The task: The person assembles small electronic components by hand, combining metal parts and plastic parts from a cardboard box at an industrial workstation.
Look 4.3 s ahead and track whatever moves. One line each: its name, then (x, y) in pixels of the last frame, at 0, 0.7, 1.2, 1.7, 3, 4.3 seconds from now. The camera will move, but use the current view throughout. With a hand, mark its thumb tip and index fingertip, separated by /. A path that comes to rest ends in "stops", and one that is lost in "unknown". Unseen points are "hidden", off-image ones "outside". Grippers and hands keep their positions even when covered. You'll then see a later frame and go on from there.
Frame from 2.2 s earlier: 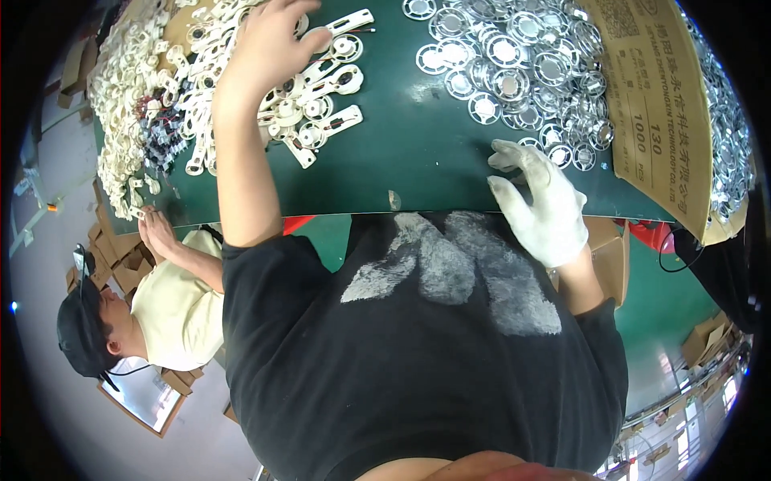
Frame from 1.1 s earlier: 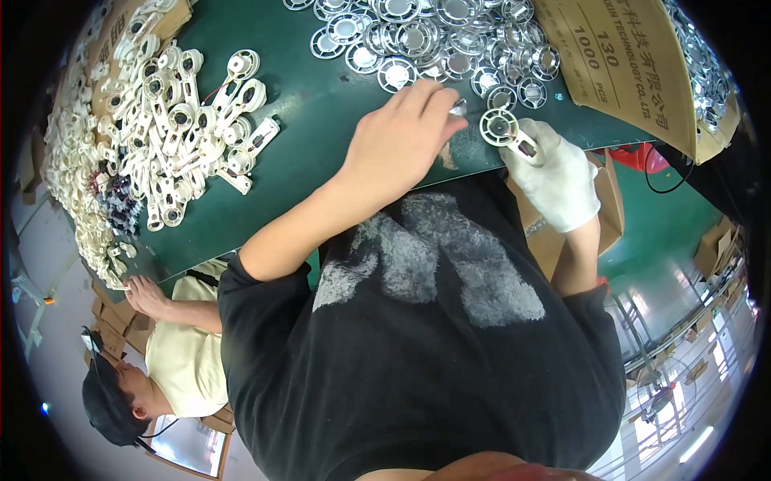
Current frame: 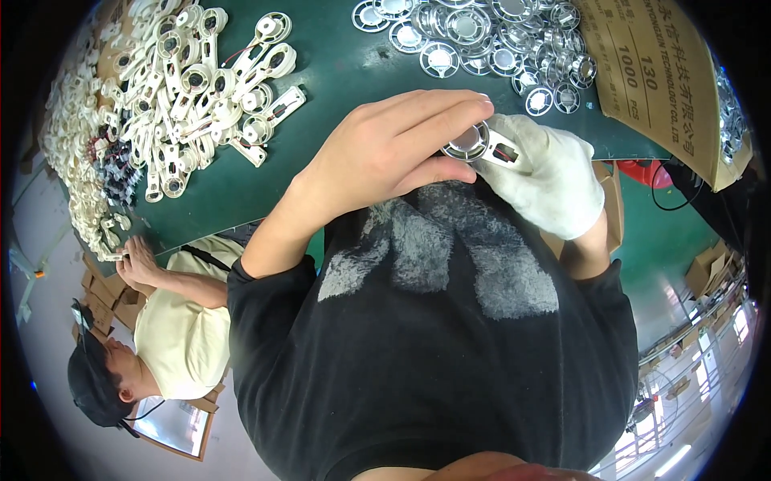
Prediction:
white plastic mini fan body: hidden hidden hidden (263, 17) (483, 132) (484, 143)
round chrome fan cover: hidden hidden hidden hidden (465, 119) (464, 147)
left hand: (465, 178)/(487, 108) (480, 159)/(488, 118) outside (279, 33)/outside (471, 155)/(482, 115) (460, 180)/(489, 104)
right hand: (478, 157)/(475, 127) (450, 159)/(452, 135) (466, 149)/(467, 97) (452, 149)/(468, 80) (476, 144)/(475, 104) (458, 165)/(448, 173)

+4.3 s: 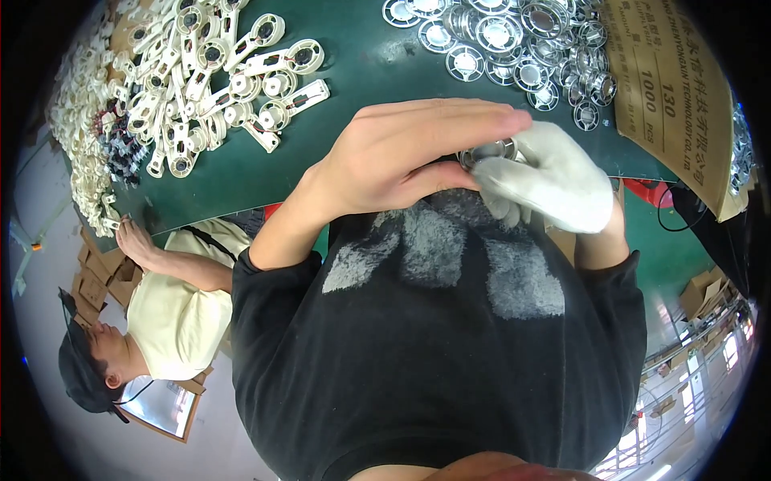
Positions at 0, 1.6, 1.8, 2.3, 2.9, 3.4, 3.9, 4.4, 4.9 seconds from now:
white plastic mini fan body: (289, 59) (474, 122) (550, 154) (600, 154) (468, 147) (448, 139) (457, 140) (460, 131) (455, 119)
round chrome fan cover: hidden hidden hidden (488, 123) (449, 124) (435, 125) (444, 131) (451, 135) (447, 119)
left hand: (479, 185)/(517, 114) (501, 126)/(453, 68) (574, 190)/(545, 125) (497, 147)/(493, 127) (465, 112)/(463, 99) (446, 96)/(441, 97) (447, 162)/(449, 90) (464, 187)/(479, 102) (459, 126)/(466, 100)
right hand: (479, 169)/(467, 176) (453, 158)/(473, 104) (501, 174)/(511, 141) (562, 150)/(567, 142) (459, 176)/(475, 183) (437, 171)/(452, 177) (450, 169)/(465, 175) (433, 146)/(446, 125) (448, 149)/(453, 109)

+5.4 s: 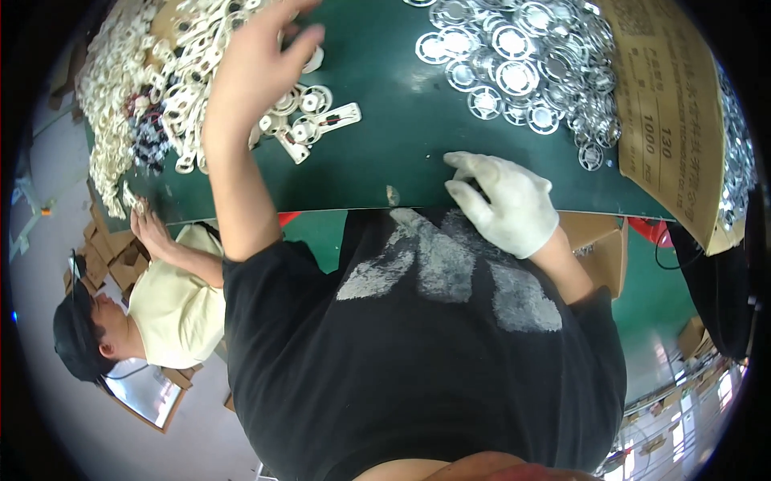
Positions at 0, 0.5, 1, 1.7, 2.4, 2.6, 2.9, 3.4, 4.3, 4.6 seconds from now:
white plastic mini fan body: (306, 60) (383, 51) (554, 154) (500, 135) (490, 151) (487, 159) (489, 162) (489, 161) (479, 157) (483, 151)
round chrome fan cover: hidden hidden (515, 79) (490, 120) (474, 137) (471, 145) (474, 149) (479, 166) (464, 159) (469, 151)
left hand: (314, 32)/(315, 2) (423, 69)/(365, 34) (483, 92)/(493, 47) (469, 136)/(497, 95) (488, 169)/(493, 112) (481, 181)/(489, 120) (481, 180)/(496, 124) (489, 179)/(504, 143) (488, 176)/(492, 148) (473, 156)/(486, 132)
right hand: (455, 184)/(455, 161) (458, 170)/(485, 109) (531, 153)/(543, 127) (488, 142)/(500, 136) (483, 169)/(484, 140) (482, 181)/(476, 155) (489, 187)/(478, 175) (463, 177)/(468, 160) (463, 173)/(473, 147) (466, 168)/(478, 135)

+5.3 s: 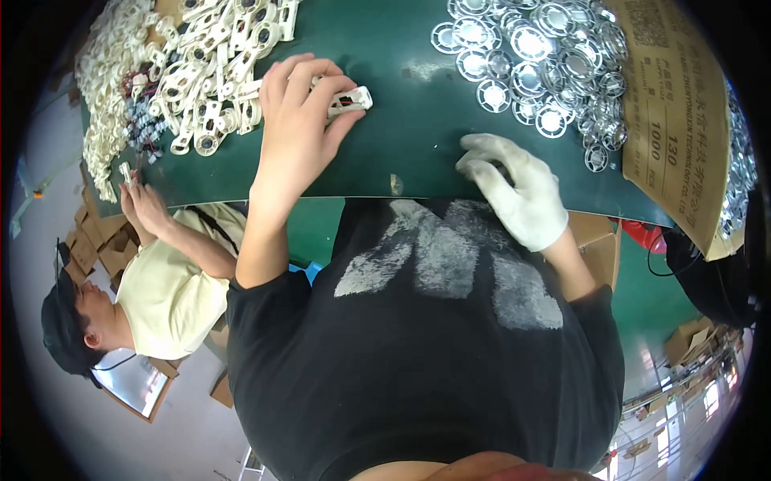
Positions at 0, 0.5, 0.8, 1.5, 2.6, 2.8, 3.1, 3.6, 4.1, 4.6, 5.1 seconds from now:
white plastic mini fan body: (335, 103) (562, 145) (552, 156) (505, 155) (494, 158) (416, 32) hidden hidden hidden hidden hidden
round chrome fan cover: (494, 95) (494, 95) (465, 125) (489, 140) (481, 159) hidden hidden hidden hidden hidden hidden
white plastic mini fan body: hidden hidden hidden hidden hidden hidden hidden (399, 85) (528, 152) (501, 149) (502, 155)
round chrome fan cover: hidden hidden hidden hidden hidden hidden hidden (479, 66) (453, 93) (487, 138) (487, 142)
left hand: (351, 111)/(347, 88) (489, 149)/(497, 124) (473, 144)/(479, 115) (491, 168)/(491, 120) (493, 171)/(509, 148) (403, 21)/(408, 6) (339, 67)/(340, 26) (405, 117)/(412, 58) (463, 118)/(456, 84) (488, 167)/(503, 117) (491, 167)/(498, 118)
right hand: (475, 167)/(470, 140) (578, 130)/(546, 105) (529, 168)/(545, 116) (495, 162)/(507, 128) (471, 172)/(481, 146) (483, 164)/(493, 118) (482, 161)/(485, 134) (457, 144)/(477, 85) (509, 157)/(520, 139) (496, 159)/(507, 138) (499, 171)/(499, 155)

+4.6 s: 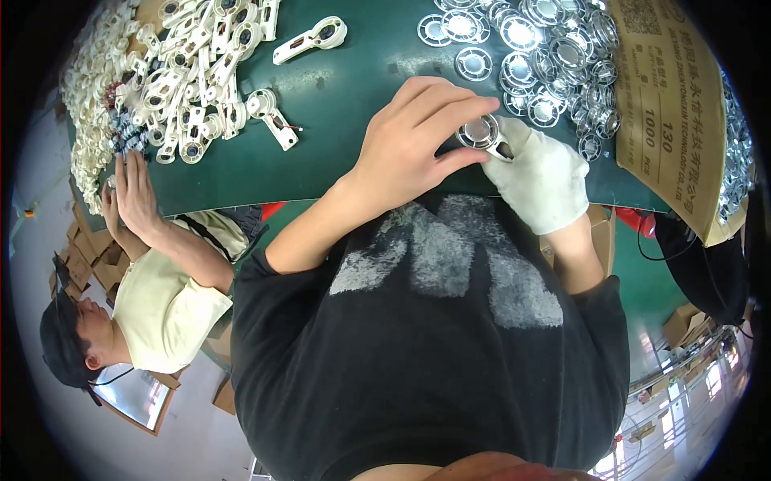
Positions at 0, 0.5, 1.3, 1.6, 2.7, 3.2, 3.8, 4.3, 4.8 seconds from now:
white plastic mini fan body: (492, 141) (493, 147) (492, 162) (477, 132) hidden hidden hidden hidden hidden
round chrome fan cover: (477, 130) (477, 134) (483, 165) (464, 129) hidden hidden hidden hidden hidden
white plastic mini fan body: (314, 38) (314, 38) (314, 38) (314, 38) (525, 134) (501, 153) (491, 149) (493, 157) (482, 159)
round chrome fan cover: (472, 64) (472, 64) (472, 64) (472, 64) (467, 67) (434, 86) (476, 137) (473, 154) (469, 165)
left hand: (478, 160)/(493, 107) (482, 159)/(488, 108) (494, 194)/(507, 142) (468, 134)/(486, 112) (473, 109)/(461, 73) (445, 106)/(437, 58) (479, 168)/(486, 116) (475, 176)/(493, 130) (489, 175)/(500, 147)
right hand: (486, 151)/(497, 129) (491, 163)/(490, 147) (470, 177)/(465, 154) (461, 163)/(474, 116) (517, 142)/(513, 112) (496, 159)/(504, 136) (487, 168)/(485, 138) (480, 171)/(480, 150) (460, 172)/(454, 154)

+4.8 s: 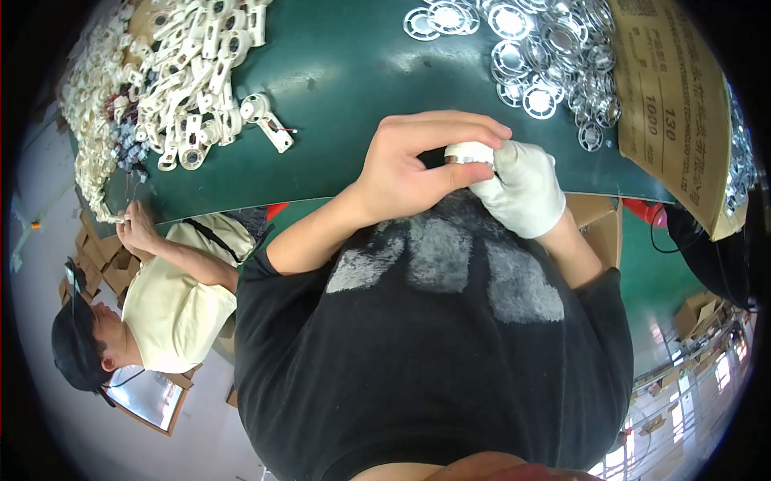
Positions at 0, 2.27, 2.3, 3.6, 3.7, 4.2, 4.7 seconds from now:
white plastic mini fan body: hidden (270, 60) (270, 60) (277, 56) (277, 56) (471, 98) (495, 129)
round chrome fan cover: hidden (415, 15) (415, 15) (415, 15) (415, 15) (415, 15) (460, 85)
left hand: (488, 172)/(498, 143) (473, 163)/(487, 112) (473, 165)/(486, 114) (322, 17)/outside (304, 56)/(300, 24) (467, 82)/(458, 57) (450, 88)/(450, 73)
right hand: (459, 169)/(453, 151) (487, 151)/(491, 128) (486, 152)/(491, 129) (466, 137)/(467, 115) (463, 138)/(464, 115) (453, 122)/(466, 92) (494, 142)/(497, 131)

